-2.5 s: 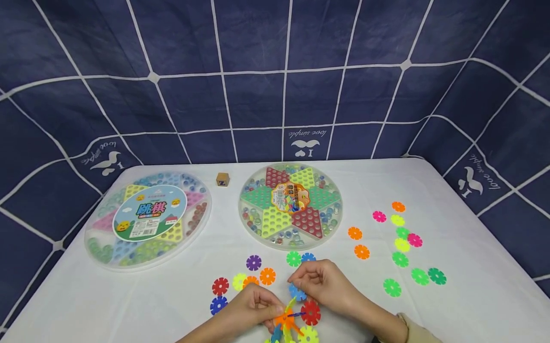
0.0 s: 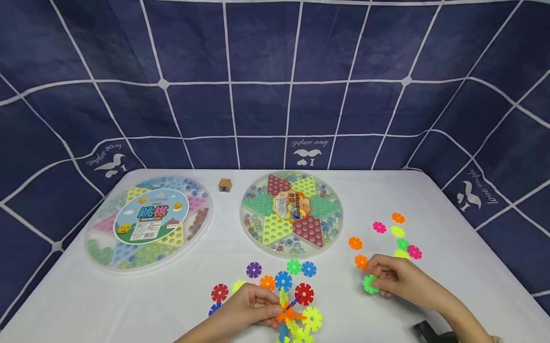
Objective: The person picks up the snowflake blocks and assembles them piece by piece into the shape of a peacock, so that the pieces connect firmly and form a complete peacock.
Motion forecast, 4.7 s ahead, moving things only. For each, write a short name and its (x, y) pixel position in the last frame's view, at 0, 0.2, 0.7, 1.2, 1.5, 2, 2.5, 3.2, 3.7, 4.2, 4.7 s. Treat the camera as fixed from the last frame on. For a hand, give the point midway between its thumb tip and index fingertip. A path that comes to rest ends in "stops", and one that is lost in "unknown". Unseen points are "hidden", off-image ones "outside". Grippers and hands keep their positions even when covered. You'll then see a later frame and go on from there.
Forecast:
multicolored snowflake block assembly: (289, 313) (289, 318) (290, 328) (291, 329) (290, 329) (287, 329) (288, 330) (288, 321) (291, 322) (291, 324) (291, 330)
light blue snowflake block: (283, 281) (288, 284) (294, 293) (294, 295) (293, 296) (292, 295) (292, 300) (287, 287) (289, 291) (291, 294) (292, 304)
green snowflake block: (370, 284) (332, 272) (300, 271) (299, 276) (300, 277) (298, 274) (294, 284) (288, 270) (290, 274) (291, 278) (291, 288)
orange snowflake block: (361, 261) (361, 261) (361, 261) (361, 261) (361, 261) (361, 261) (361, 261) (363, 262) (305, 270) (299, 279) (301, 290)
left hand: (280, 315) (280, 317) (283, 325) (283, 329) (283, 329) (281, 327) (281, 330) (279, 322) (282, 325) (284, 310) (286, 319)
right hand: (366, 286) (329, 271) (298, 269) (296, 273) (296, 275) (296, 274) (293, 284) (362, 267) (307, 274) (300, 283) (300, 294)

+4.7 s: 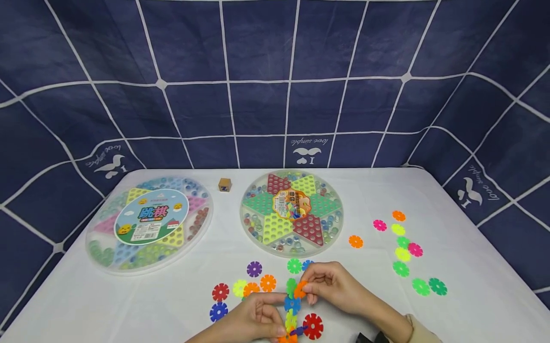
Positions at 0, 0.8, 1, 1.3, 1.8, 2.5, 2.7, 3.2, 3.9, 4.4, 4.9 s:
multicolored snowflake block assembly: (292, 329) (289, 326) (289, 322) (284, 322) (281, 323) (281, 323) (281, 323) (280, 321) stops
light blue snowflake block: (292, 303) (291, 299) (292, 293) (288, 296) (285, 298) (286, 302) (286, 301) (283, 295) (276, 291) stops
green snowflake block: (291, 287) (291, 282) (293, 277) (290, 280) (288, 281) (288, 284) (288, 284) (286, 280) (274, 275) (271, 274) (270, 276)
orange snowflake block: (301, 289) (301, 285) (302, 281) (299, 284) (295, 287) (295, 291) (294, 290) (294, 285) (283, 278) stops
orange snowflake block: (356, 241) (356, 241) (356, 241) (356, 241) (356, 241) (356, 241) (356, 241) (356, 241) (356, 240) (310, 279) (305, 285)
left hand: (287, 318) (285, 314) (283, 310) (282, 307) (277, 304) (276, 306) (277, 306) (285, 302) (285, 309) stops
right hand: (301, 293) (301, 290) (304, 287) (301, 289) (297, 293) (295, 298) (295, 296) (294, 291) (353, 242) (313, 278) (307, 285)

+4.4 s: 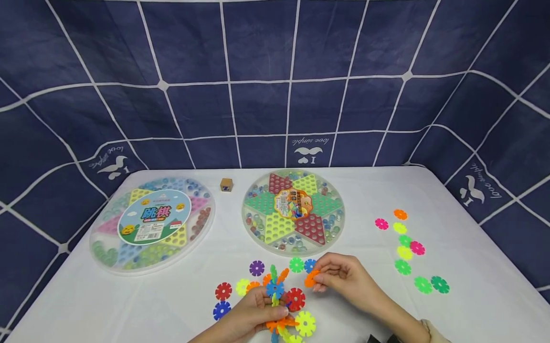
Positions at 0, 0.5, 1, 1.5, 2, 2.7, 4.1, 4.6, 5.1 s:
multicolored snowflake block assembly: (282, 315) (282, 317) (283, 321) (282, 316) (282, 312) (276, 315) (272, 307) stops
light blue snowflake block: (275, 290) (274, 290) (277, 295) (275, 291) (275, 289) (277, 294) (267, 285) stops
orange snowflake block: (312, 278) (307, 283) (302, 289) (297, 283) (296, 280) (294, 289) (282, 278) (279, 277) (281, 281)
yellow snowflake block: (405, 252) (405, 252) (405, 252) (405, 252) (405, 252) (405, 252) (405, 252) (405, 252) (302, 279)
left hand: (286, 309) (287, 312) (288, 317) (287, 310) (287, 306) (288, 304) (282, 289) (282, 294) (276, 295)
right hand: (315, 277) (309, 284) (301, 290) (293, 295) (294, 294) (297, 293) unknown

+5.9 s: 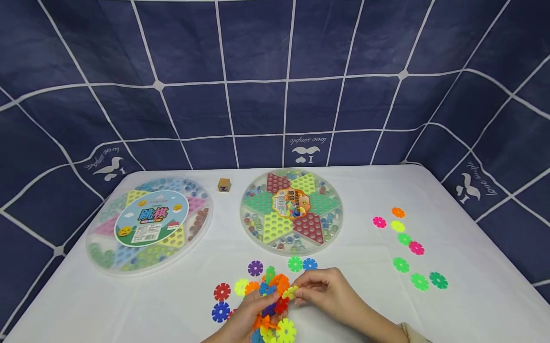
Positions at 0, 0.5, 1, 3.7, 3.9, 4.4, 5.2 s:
multicolored snowflake block assembly: (272, 313) (271, 308) (269, 305) (274, 292) (271, 292) (268, 296) (269, 301)
light blue snowflake block: (266, 290) (264, 286) (259, 283) stops
green snowflake block: (270, 274) (264, 270) (258, 267) (245, 269) (246, 269) (248, 265) (256, 265)
orange snowflake block: (276, 281) (271, 274) (266, 271) (253, 264) (255, 266) (257, 264) (265, 267)
orange snowflake block: (282, 284) (277, 277) (274, 274) (265, 259) (263, 261) (264, 262) (271, 268)
yellow snowflake block: (290, 293) (288, 284) (284, 279) (276, 256) (274, 257) (276, 261) (282, 271)
pink snowflake block: (416, 248) (417, 248) (389, 236) (285, 262) (282, 262) (283, 268) (287, 282)
green snowflake block: (404, 239) (404, 239) hidden (373, 232) (318, 267) (302, 283) (297, 293)
left hand: (283, 296) (280, 297) (265, 286) (280, 290) (281, 290) (278, 291) (276, 294)
right hand: (292, 295) (414, 243) (388, 245) (360, 245) (321, 270) (298, 293) (292, 305)

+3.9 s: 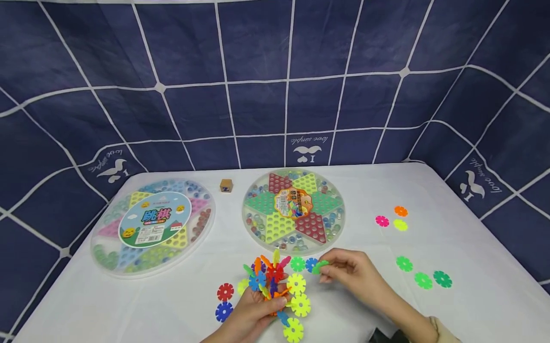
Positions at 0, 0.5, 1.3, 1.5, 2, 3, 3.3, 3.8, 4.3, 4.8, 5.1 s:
green snowflake block: (248, 270) (250, 265) (258, 265) stops
orange snowflake block: (266, 261) (267, 262) (274, 268) (272, 262) (272, 262) (272, 262) (273, 265) stops
yellow snowflake block: (276, 257) (278, 261) (284, 271) (283, 265) (282, 264) (282, 265) (283, 268) stops
pink snowflake block: (284, 262) (285, 268) (290, 282) (290, 273) (288, 273) (288, 275) (289, 278) stops
green snowflake block: (320, 267) (304, 283) (299, 292) (304, 286) (301, 287) (299, 289) (299, 293) (297, 293) stops
right hand: (323, 269) (301, 293) (294, 305) (297, 298) (297, 298) (300, 296) (299, 300) stops

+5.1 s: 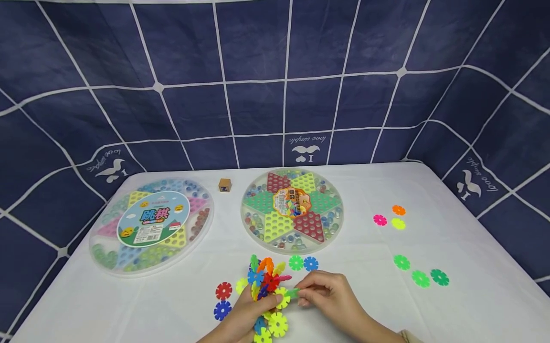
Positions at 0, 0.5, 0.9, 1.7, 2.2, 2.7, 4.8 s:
pink snowflake block: (380, 220) (380, 220) (380, 220) (380, 220) (380, 220) (380, 220) (338, 233)
left hand: (273, 292) (270, 286) (271, 287) (275, 290) (277, 288) (265, 278) unknown
right hand: (293, 298) (293, 293) (295, 291) (295, 299) (296, 293) (287, 301) (340, 239)

